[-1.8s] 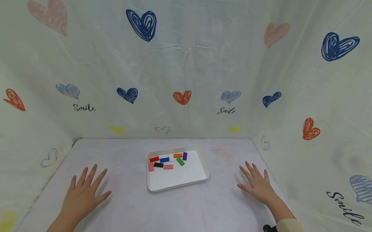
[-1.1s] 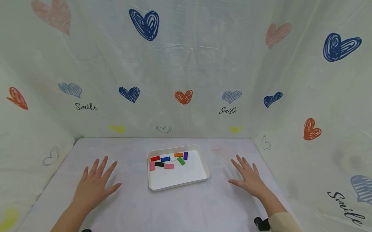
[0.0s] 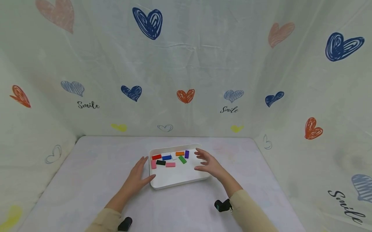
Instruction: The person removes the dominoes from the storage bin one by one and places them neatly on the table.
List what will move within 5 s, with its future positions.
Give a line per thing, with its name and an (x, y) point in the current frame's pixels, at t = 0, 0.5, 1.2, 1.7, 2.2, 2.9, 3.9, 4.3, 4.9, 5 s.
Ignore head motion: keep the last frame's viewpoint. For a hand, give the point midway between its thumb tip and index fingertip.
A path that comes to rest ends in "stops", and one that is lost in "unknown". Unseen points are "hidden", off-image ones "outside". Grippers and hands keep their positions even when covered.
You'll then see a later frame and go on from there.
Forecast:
left hand: (148, 168) (153, 170) (154, 175) stops
right hand: (193, 159) (186, 156) (182, 161) (181, 162) (181, 162) (181, 163) (181, 164) (180, 165) (184, 161) (186, 160)

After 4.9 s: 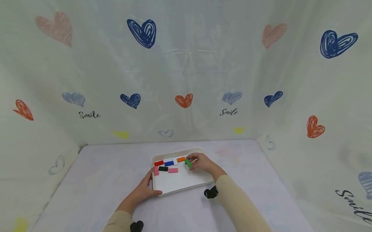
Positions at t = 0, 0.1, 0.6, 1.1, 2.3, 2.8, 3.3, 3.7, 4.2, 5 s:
green domino: (189, 164) (190, 162) (201, 157) (212, 159) (218, 165) stops
right hand: (186, 166) (187, 164) (199, 159) (211, 161) (216, 168) (216, 168) (215, 160) (204, 156) (189, 159) (185, 161)

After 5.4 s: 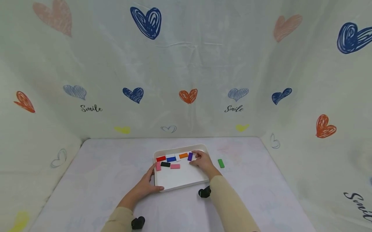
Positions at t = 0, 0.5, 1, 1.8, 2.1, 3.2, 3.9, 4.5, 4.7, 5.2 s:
purple domino: (190, 157) (190, 156) (190, 156) (191, 158) (199, 156) (229, 161) (228, 162) stops
right hand: (189, 159) (189, 158) (189, 159) (189, 159) (197, 158) (229, 163) (226, 163) stops

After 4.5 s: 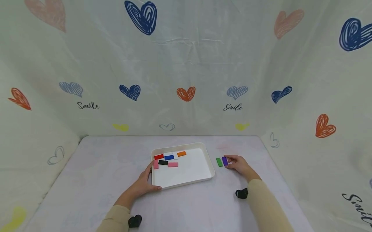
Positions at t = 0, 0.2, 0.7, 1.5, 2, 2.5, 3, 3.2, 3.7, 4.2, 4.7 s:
right hand: (224, 162) (224, 162) (224, 163) (224, 162) (218, 152) (198, 154) (180, 162) (174, 164) (170, 165) (168, 167) (166, 171)

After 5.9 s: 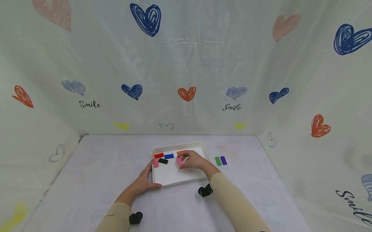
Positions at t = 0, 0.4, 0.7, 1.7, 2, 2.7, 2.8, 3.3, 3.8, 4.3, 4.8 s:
pink domino: (180, 162) (191, 158) (198, 156) (223, 155) (227, 156) (229, 158) stops
right hand: (176, 164) (188, 160) (195, 157) (220, 156) (224, 157) (227, 160) (227, 161) (227, 160) (227, 160) (220, 151) (202, 151)

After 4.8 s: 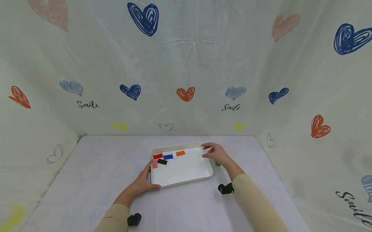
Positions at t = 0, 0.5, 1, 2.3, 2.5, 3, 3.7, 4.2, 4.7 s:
white domino: (174, 155) (174, 155) (174, 155) (174, 155) (174, 155) (174, 155) (175, 160) (182, 159) (195, 156)
right hand: (201, 152) (185, 155) (174, 158) (171, 157) (171, 158) (172, 158) (173, 162) (179, 161) (193, 158)

